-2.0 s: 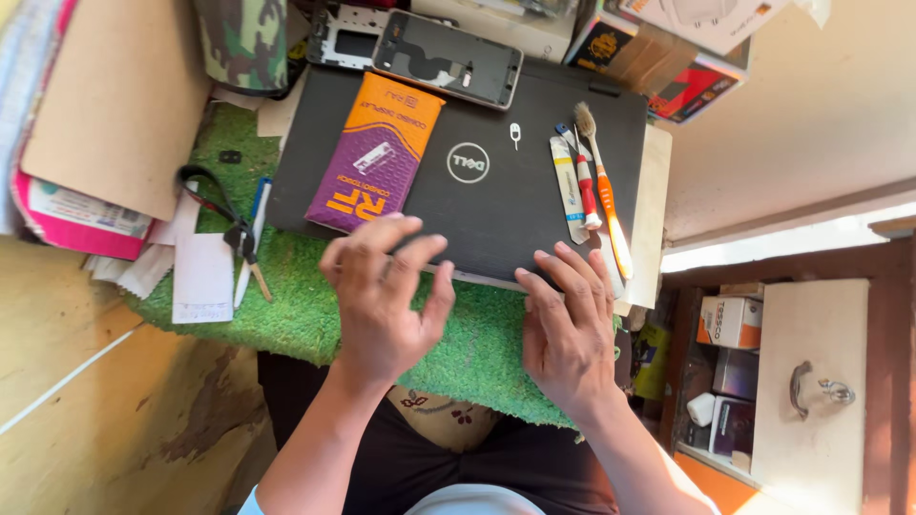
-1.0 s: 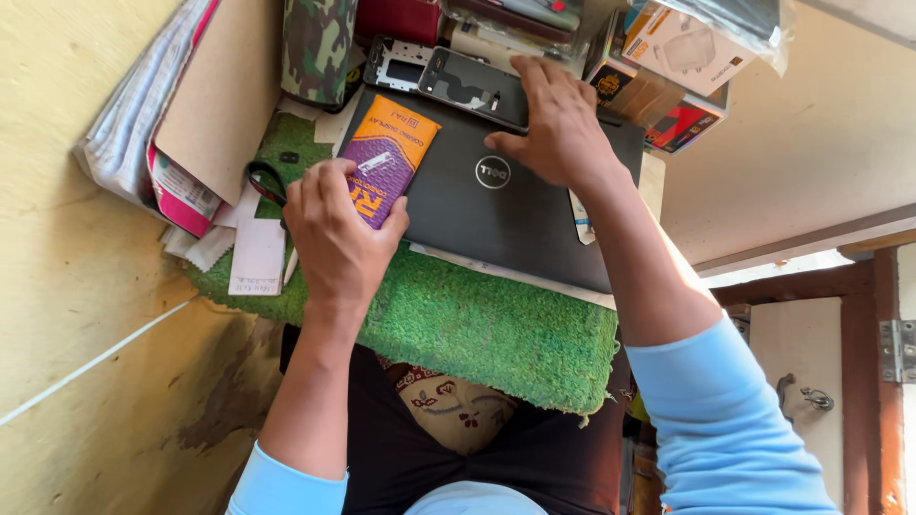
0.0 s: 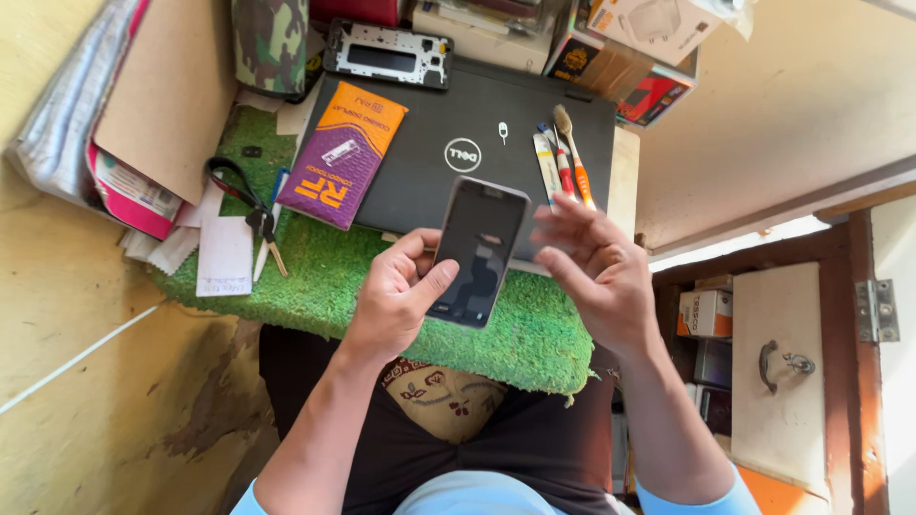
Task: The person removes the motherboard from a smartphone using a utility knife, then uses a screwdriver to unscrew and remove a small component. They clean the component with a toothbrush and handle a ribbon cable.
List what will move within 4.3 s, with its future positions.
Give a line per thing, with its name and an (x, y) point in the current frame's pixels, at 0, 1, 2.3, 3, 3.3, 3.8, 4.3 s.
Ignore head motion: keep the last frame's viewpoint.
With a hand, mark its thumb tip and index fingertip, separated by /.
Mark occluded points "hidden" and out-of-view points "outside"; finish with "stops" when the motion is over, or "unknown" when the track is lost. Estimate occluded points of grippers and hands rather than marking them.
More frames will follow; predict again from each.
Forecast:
rose-gold smartphone housing: (477, 253) (469, 275) (459, 283) (443, 272) stops
black phone motherboard assembly: (477, 253) (469, 275) (459, 283) (444, 272) stops
flat metal pry blade with yellow and blue label: (547, 169) (547, 169) (539, 258) (512, 292) (509, 293) (481, 285) (502, 292)
left hand: (459, 265)/(469, 247) (443, 255)/(478, 256) (427, 255)/(465, 213) (406, 252)/(432, 206) (406, 255)/(429, 206) (414, 267)/(427, 216) (410, 265)/(427, 214)
right hand: (546, 252)/(555, 192) (506, 277)/(496, 258) (554, 270)/(536, 225) (511, 292)/(505, 267) (501, 289)/(495, 265) (483, 301)/(481, 278) (495, 290)/(494, 270)

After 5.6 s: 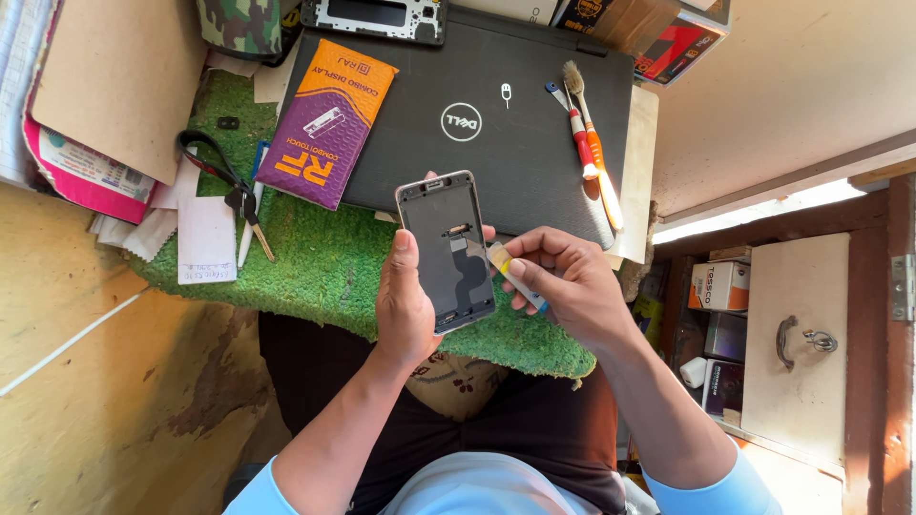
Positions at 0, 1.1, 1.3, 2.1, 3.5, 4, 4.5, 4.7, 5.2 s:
rose-gold smartphone housing: (445, 253) (443, 255) (442, 256) (440, 248) (408, 240) (435, 265) (473, 280) (480, 286) (461, 273)
black phone motherboard assembly: (447, 253) (455, 256) (452, 257) (448, 249) (511, 222) (441, 182) stops
flat metal pry blade with yellow and blue label: (517, 276) (514, 253) (513, 250) (505, 175) stops
left hand: (400, 232)/(444, 187) (390, 228)/(449, 218) (436, 245)/(459, 228) (437, 236)/(443, 208) (342, 220)/(431, 195) (384, 242)/(461, 228) (429, 257)/(491, 254) (441, 268)/(492, 258) (418, 246)/(479, 241)
right hand: (513, 262)/(504, 255) (515, 254)/(516, 228) (520, 252)/(521, 215) (492, 322)/(472, 267) (547, 261)/(568, 219) (505, 236)/(538, 182) (480, 282)/(484, 244) (470, 288)/(472, 267) (482, 294)/(482, 273)

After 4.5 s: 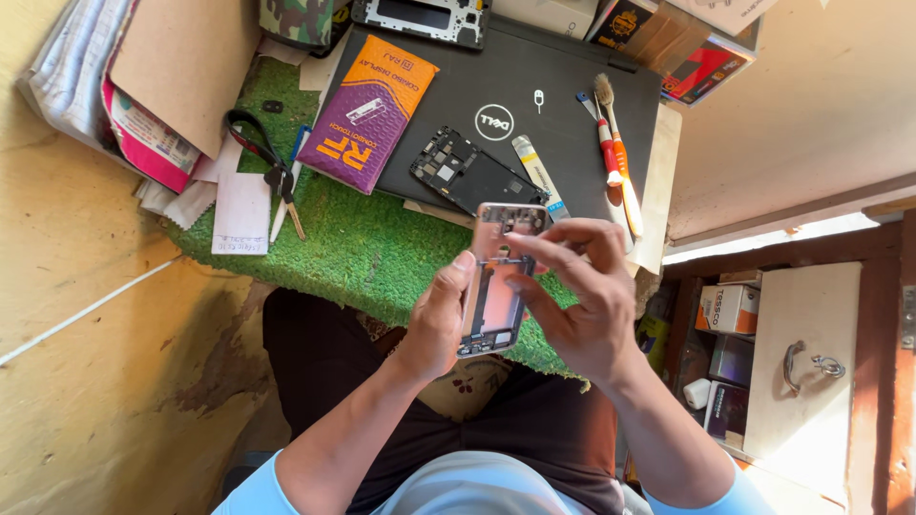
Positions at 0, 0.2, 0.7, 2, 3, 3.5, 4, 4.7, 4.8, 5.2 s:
rose-gold smartphone housing: (501, 279) (507, 285) (491, 270) (444, 257) (489, 281) (489, 281) (491, 284) (519, 290) stops
flat metal pry blade with yellow and blue label: (541, 180) (541, 180) (541, 180) (541, 180) (541, 180) (559, 197) (576, 216) (618, 265) (603, 272) (596, 282)
left hand: (462, 252)/(519, 256) (472, 264)/(520, 260) (452, 241)/(510, 241) (410, 270)/(450, 217) (484, 261)/(474, 235) (491, 270)/(489, 247) (510, 336)/(506, 263) (506, 329)/(543, 326) (508, 337)/(542, 335) (537, 382)/(524, 334)
right hand: (511, 280)/(520, 242) (502, 284)/(507, 262) (513, 290)/(517, 270) (473, 352)/(503, 267) (542, 259)/(568, 207) (586, 245)/(591, 240) (592, 247)/(596, 232) (590, 297)/(659, 216) (579, 308)/(634, 221) (575, 319)/(616, 231)

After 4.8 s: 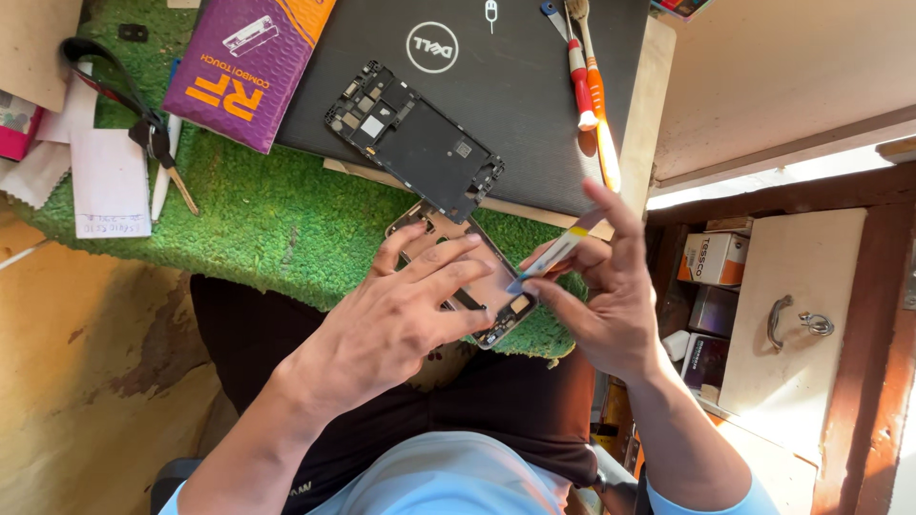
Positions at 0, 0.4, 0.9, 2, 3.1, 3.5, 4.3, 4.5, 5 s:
rose-gold smartphone housing: (461, 273) (461, 277) (462, 282) (473, 266) (484, 238) (473, 246) (440, 252) (429, 271) (430, 266)
flat metal pry blade with yellow and blue label: (555, 250) (549, 261) (536, 283) (566, 271) (526, 273) (495, 306) (568, 190) (528, 101) (490, 82)
left hand: (447, 328)/(487, 324) (483, 375)/(467, 321) (484, 373)/(438, 235) (475, 367)/(461, 226) (471, 342)/(465, 179) (473, 316)/(441, 167) (462, 362)/(403, 194) (471, 370)/(372, 225) (479, 336)/(352, 243)
right hand: (531, 287)/(596, 183) (528, 300)/(575, 194) (521, 319)/(556, 213) (541, 308)/(611, 202) (501, 304)/(566, 215) (485, 318)/(509, 278) (546, 233)/(625, 121) (525, 136)/(547, 27) (561, 125)/(592, 111)

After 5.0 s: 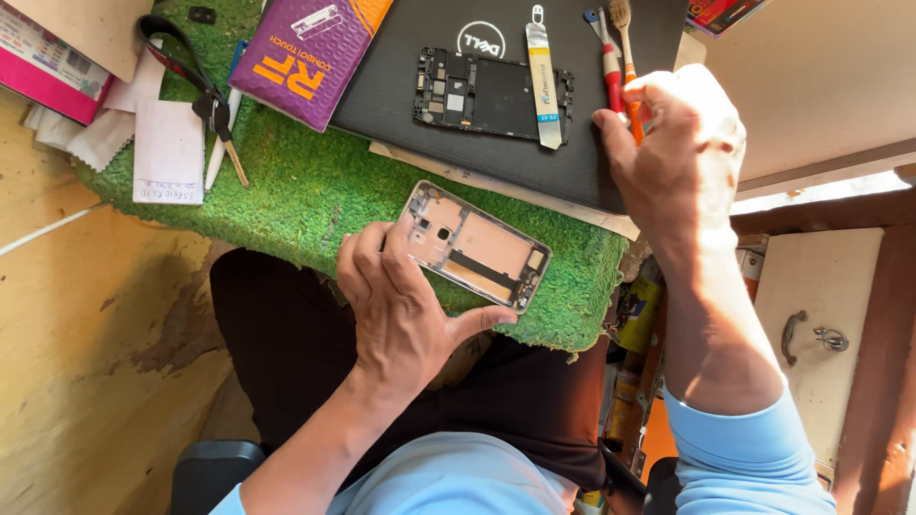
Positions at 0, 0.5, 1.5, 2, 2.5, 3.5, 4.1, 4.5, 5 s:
red and white screwdriver: (613, 74) (644, 180) (583, 255) (584, 255) (568, 269) (567, 264) (577, 256) (559, 260) (557, 249)
left hand: (514, 320)/(403, 219) (525, 298)/(490, 232) (514, 302)/(512, 213) (514, 301)/(511, 213) (516, 302)/(511, 211) (519, 300)/(516, 214) (543, 289)/(518, 212) (542, 282)/(515, 206) (542, 281)/(512, 207)
right hand: (604, 124)/(636, 112) (657, 187)/(672, 181) (591, 258)/(615, 220) (596, 258)/(618, 221) (555, 282)/(581, 254) (557, 280)/(578, 256) (566, 261)/(590, 230) (539, 263)/(571, 232) (538, 259)/(558, 225)

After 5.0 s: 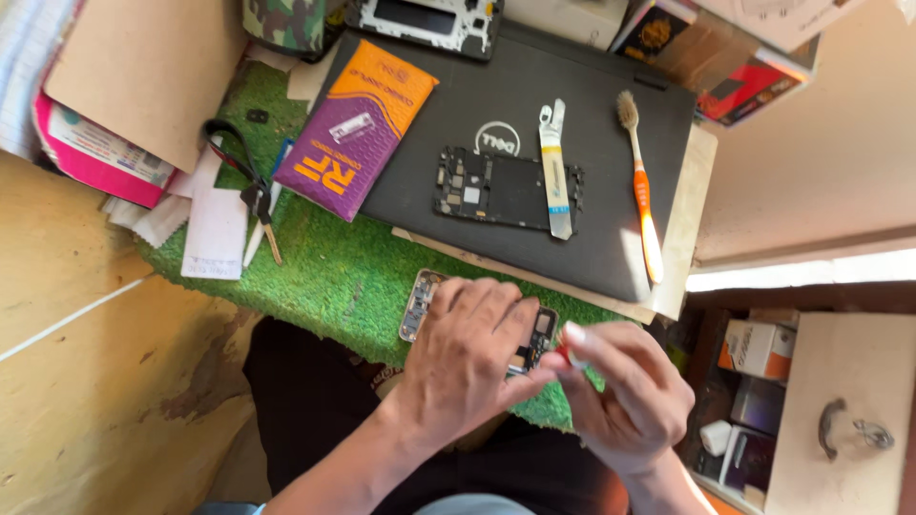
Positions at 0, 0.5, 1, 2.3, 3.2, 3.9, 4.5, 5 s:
red and white screwdriver: (567, 348) (580, 343) (583, 349) (623, 343) (626, 335) (611, 329) (616, 320) (642, 319)
left hand: (554, 374)/(525, 298) (559, 380)/(520, 298) (552, 377)/(537, 338) (539, 346)/(535, 349) (537, 338)/(532, 337) (538, 355)/(534, 349) (541, 349)/(535, 348) (559, 355)/(543, 355)
right hand: (548, 355)/(567, 325) (569, 345)/(591, 315) (587, 355)/(604, 326) (632, 348)/(657, 322) (638, 338)/(669, 306) (617, 329)/(645, 293) (630, 316)/(660, 279) (657, 318)/(691, 283)

